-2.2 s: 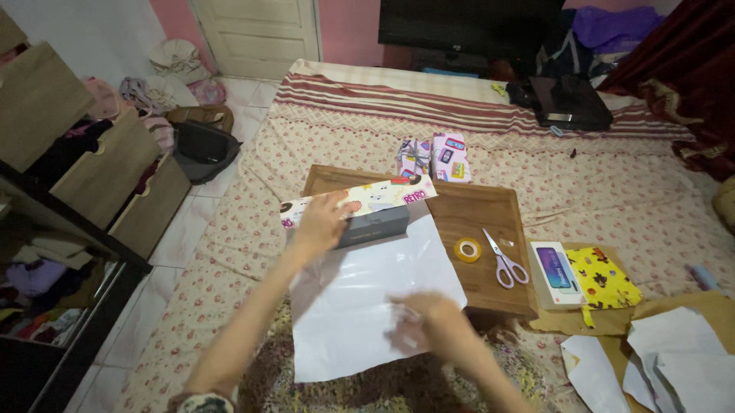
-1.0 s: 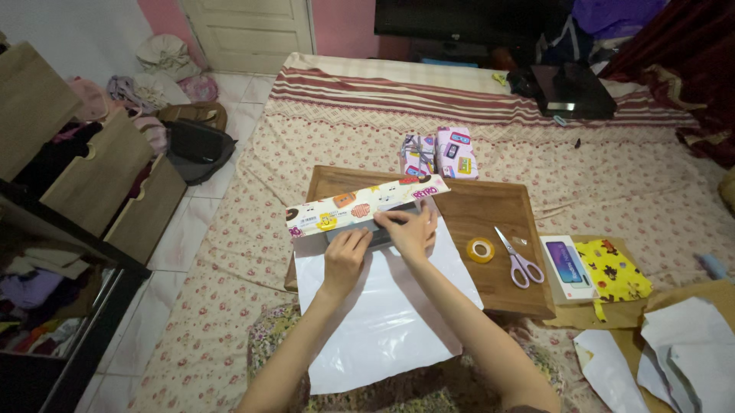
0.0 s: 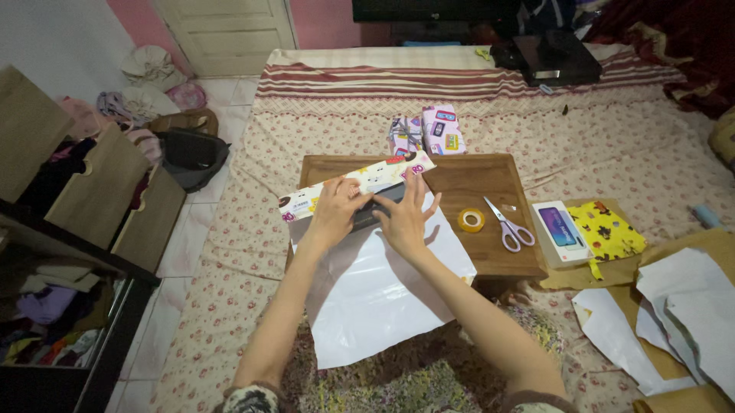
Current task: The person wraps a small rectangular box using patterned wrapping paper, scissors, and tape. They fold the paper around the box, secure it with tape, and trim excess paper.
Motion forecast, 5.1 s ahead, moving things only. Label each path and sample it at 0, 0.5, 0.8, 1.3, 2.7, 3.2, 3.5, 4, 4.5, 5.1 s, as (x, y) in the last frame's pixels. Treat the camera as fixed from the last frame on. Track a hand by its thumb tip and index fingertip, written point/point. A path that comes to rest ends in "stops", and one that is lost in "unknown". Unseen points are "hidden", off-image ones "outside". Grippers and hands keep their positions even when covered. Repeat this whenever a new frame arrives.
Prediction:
dark rectangular box: (370, 208) (363, 214) (359, 214) (357, 212) (356, 212) (354, 204) (357, 206) (360, 221) (359, 222) (366, 224)
left hand: (353, 208)/(369, 193) (356, 208)/(371, 199) (346, 218)/(338, 196) (345, 217)/(343, 208) (351, 222)/(350, 206) (357, 228)/(351, 209) (349, 230)/(352, 213) (353, 233)/(353, 213) (348, 229)/(350, 207) (354, 227)/(356, 202)
right hand: (374, 214)/(375, 200) (377, 215)/(380, 205) (370, 210)/(369, 202) (365, 206)/(372, 203) (365, 195)/(371, 194) (365, 174)/(363, 169) (368, 170)/(366, 167) (380, 207)/(376, 206) (373, 226)/(367, 213) (389, 219)/(374, 194)

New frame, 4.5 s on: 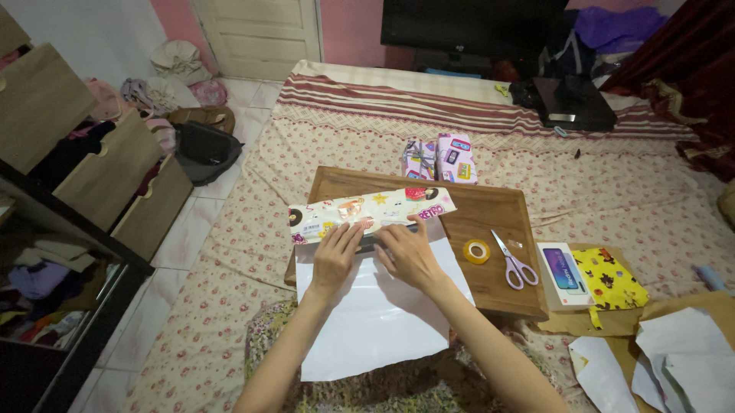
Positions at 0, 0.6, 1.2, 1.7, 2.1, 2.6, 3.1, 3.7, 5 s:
right hand: (381, 248)/(377, 236) (396, 243)/(385, 217) (417, 217)/(427, 192) (442, 188)/(451, 180) (391, 245)/(381, 211) (391, 241)/(379, 222) (384, 240)/(373, 229) (384, 245)/(372, 234) (369, 246)/(378, 234)

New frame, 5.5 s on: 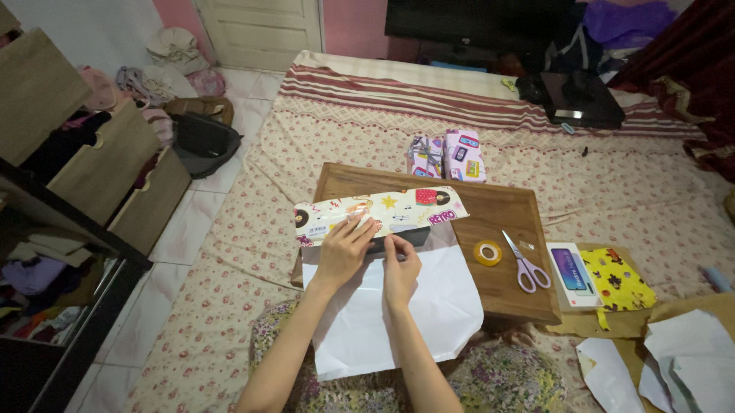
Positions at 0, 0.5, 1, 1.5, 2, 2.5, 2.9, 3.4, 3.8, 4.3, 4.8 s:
dark rectangular box: (387, 241) (386, 239) (377, 241) (380, 238) (381, 238) (385, 238) (386, 237) (385, 237) (384, 237) (402, 235) (381, 238)
left hand: (372, 244)/(376, 225) (368, 239)/(362, 234) (351, 249)/(322, 232) (367, 242)/(360, 231) (368, 252)/(371, 235) (374, 244)/(373, 229) (373, 240)/(380, 224) (374, 240)/(379, 225) (372, 240)/(377, 226) stops
right hand: (389, 238)/(387, 237) (382, 246)/(393, 239) (422, 226)/(426, 215) (393, 238)/(394, 230) (391, 241)/(393, 231) (391, 239)/(426, 232) (392, 241)/(421, 234) (432, 252)/(428, 239) (428, 261)/(422, 252) (383, 254)/(384, 221) (392, 252)/(390, 222)

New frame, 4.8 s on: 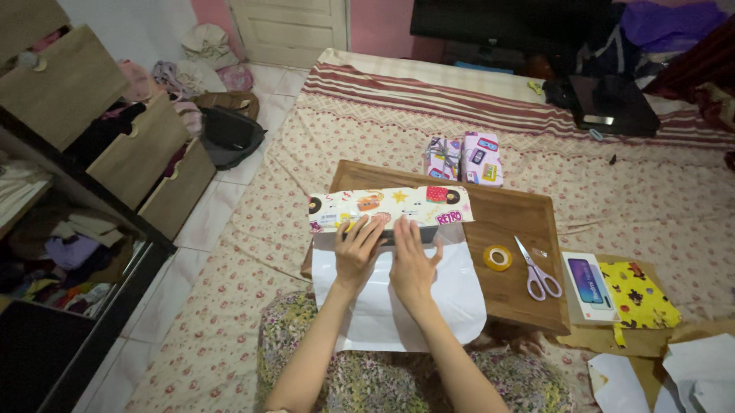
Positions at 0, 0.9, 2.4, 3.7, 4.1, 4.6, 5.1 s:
patterned wrapping paper sheet: (394, 270) (390, 276) (383, 206) (395, 235) (394, 235) (388, 237) (383, 214)
left hand: (383, 239)/(382, 222) (381, 242)/(391, 220) (319, 162)/(353, 174) (389, 227)/(370, 193) (433, 262)/(425, 214) (395, 261)/(399, 238) (357, 232)/(383, 221)
right hand: (400, 252)/(400, 222) (394, 367)/(389, 324) (388, 179)/(400, 173) (425, 224)/(418, 230) (429, 251)/(419, 244) (434, 258)/(436, 249) (450, 217)/(460, 206)

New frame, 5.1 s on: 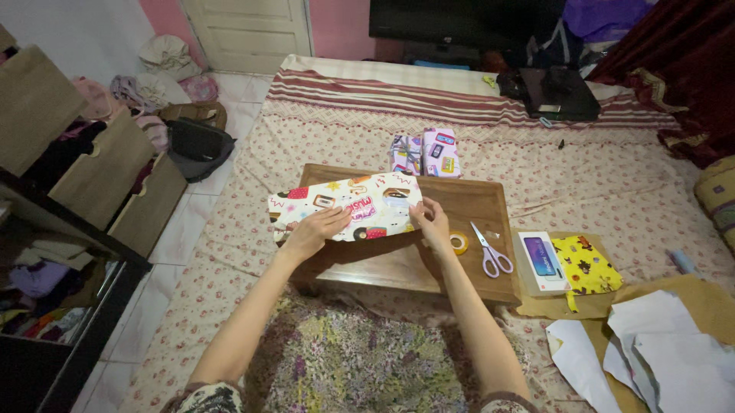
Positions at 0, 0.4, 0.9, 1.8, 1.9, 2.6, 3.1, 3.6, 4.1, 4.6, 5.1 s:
patterned wrapping paper sheet: (347, 211) (355, 215) (358, 205) (354, 208) (355, 208) (354, 204) (355, 209) (357, 200) (365, 195) (358, 209) (359, 212)
left hand: (323, 230)/(347, 217) (336, 234)/(345, 218) (335, 240)/(336, 223) (283, 211)/(270, 201) (285, 216)/(268, 207) (345, 217)/(348, 190) (336, 222)/(350, 199) (374, 232)/(368, 190) (367, 239)/(379, 191) (371, 236)/(377, 201) (359, 232)/(361, 221)
right hand: (411, 207)/(421, 196) (421, 221)/(426, 215) (348, 223)/(343, 184) (351, 234)/(344, 188) (356, 233)/(343, 188) (376, 234)/(355, 184) (373, 244)/(360, 201) (377, 175)/(369, 174) (393, 132)/(382, 138) (382, 189)/(376, 191) (380, 233)/(367, 222)

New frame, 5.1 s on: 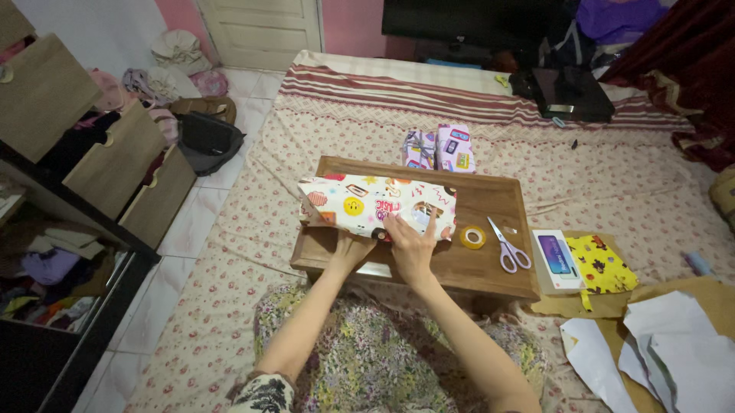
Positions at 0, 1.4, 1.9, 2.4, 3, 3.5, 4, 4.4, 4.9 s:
left hand: (376, 229)/(378, 218) (382, 206)/(381, 182) (345, 196)/(311, 179) (315, 191)/(285, 177) (359, 230)/(372, 209) (363, 226)/(372, 208) (363, 214)/(376, 198) (375, 203)/(383, 189) (347, 206)/(363, 190)
right hand: (399, 229)/(386, 218) (379, 190)/(384, 176) (376, 196)/(392, 174) (377, 197)/(391, 174) (387, 228)/(383, 179) (394, 227)/(381, 178) (405, 215)/(390, 200) (387, 221)/(393, 183) (388, 214)/(386, 188)

